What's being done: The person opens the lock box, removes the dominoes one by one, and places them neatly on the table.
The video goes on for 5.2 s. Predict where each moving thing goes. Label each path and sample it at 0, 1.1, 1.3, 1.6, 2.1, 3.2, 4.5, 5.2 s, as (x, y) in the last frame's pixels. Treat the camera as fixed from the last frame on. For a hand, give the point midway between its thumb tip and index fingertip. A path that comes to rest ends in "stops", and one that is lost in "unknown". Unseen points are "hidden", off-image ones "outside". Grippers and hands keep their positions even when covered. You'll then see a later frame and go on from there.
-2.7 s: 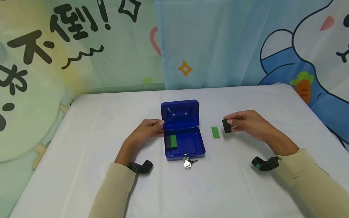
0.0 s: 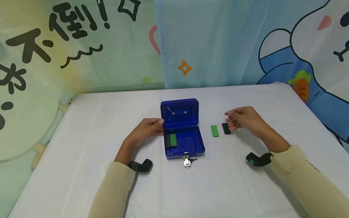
green domino: (173, 140) (173, 140) (173, 140) (173, 140) (173, 140) (174, 148) (170, 149) (177, 144)
right hand: (233, 115) (213, 119) (207, 121) (199, 125) (186, 132) (182, 142) (177, 145) (182, 137)

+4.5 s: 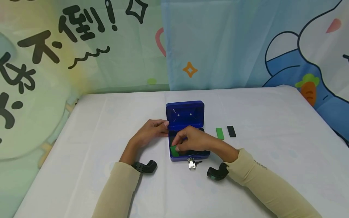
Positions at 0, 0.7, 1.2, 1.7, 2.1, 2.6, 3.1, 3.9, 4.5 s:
green domino: (174, 151) (182, 145) (191, 141) (207, 137) (219, 132) (234, 128) (244, 129) stops
right hand: (182, 147) (188, 139) (197, 134) (212, 130) (224, 126) (239, 122) (247, 123) (248, 125) (250, 120)

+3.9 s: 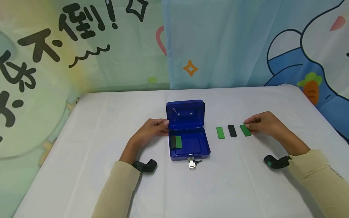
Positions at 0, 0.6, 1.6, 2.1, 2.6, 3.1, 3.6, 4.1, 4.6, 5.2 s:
green domino: (179, 142) (179, 142) (179, 142) (179, 142) (179, 142) (179, 142) (179, 142) (179, 142) (178, 145) (179, 150)
right hand: (249, 124) (251, 120) (225, 120) (222, 121) (211, 126) (195, 132) (191, 135) (189, 138) (186, 140) (186, 146)

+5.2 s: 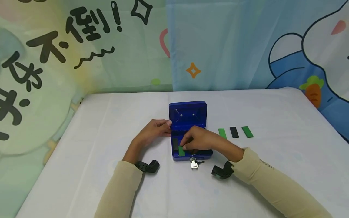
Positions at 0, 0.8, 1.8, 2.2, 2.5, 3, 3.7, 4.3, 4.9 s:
green domino: (182, 151) (181, 150) (188, 144) (201, 138) (210, 134) (230, 130) (252, 125) (259, 130) (258, 131)
right hand: (189, 146) (185, 143) (192, 136) (205, 130) (214, 126) (232, 123) (254, 119) (260, 124) (261, 124)

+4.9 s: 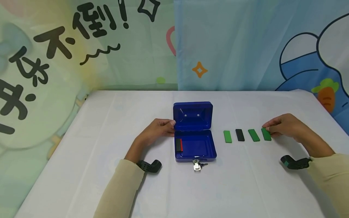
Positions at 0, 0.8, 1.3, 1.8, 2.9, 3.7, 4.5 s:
right hand: (269, 127) (268, 127) (267, 116) (252, 116) (227, 122) (211, 125) (194, 137)

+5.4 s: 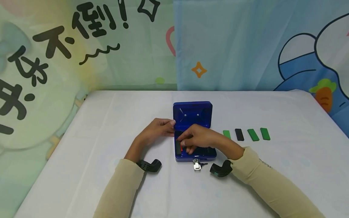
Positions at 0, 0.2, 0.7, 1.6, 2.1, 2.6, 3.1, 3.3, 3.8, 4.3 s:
black domino: (178, 147) (179, 150) (181, 151) (185, 148) (195, 142) (202, 142) (210, 140) (216, 139) (233, 137) (252, 135)
right hand: (187, 141) (187, 144) (187, 147) (188, 142) (199, 135) (205, 134) (214, 133) (219, 131) (236, 129) (253, 127)

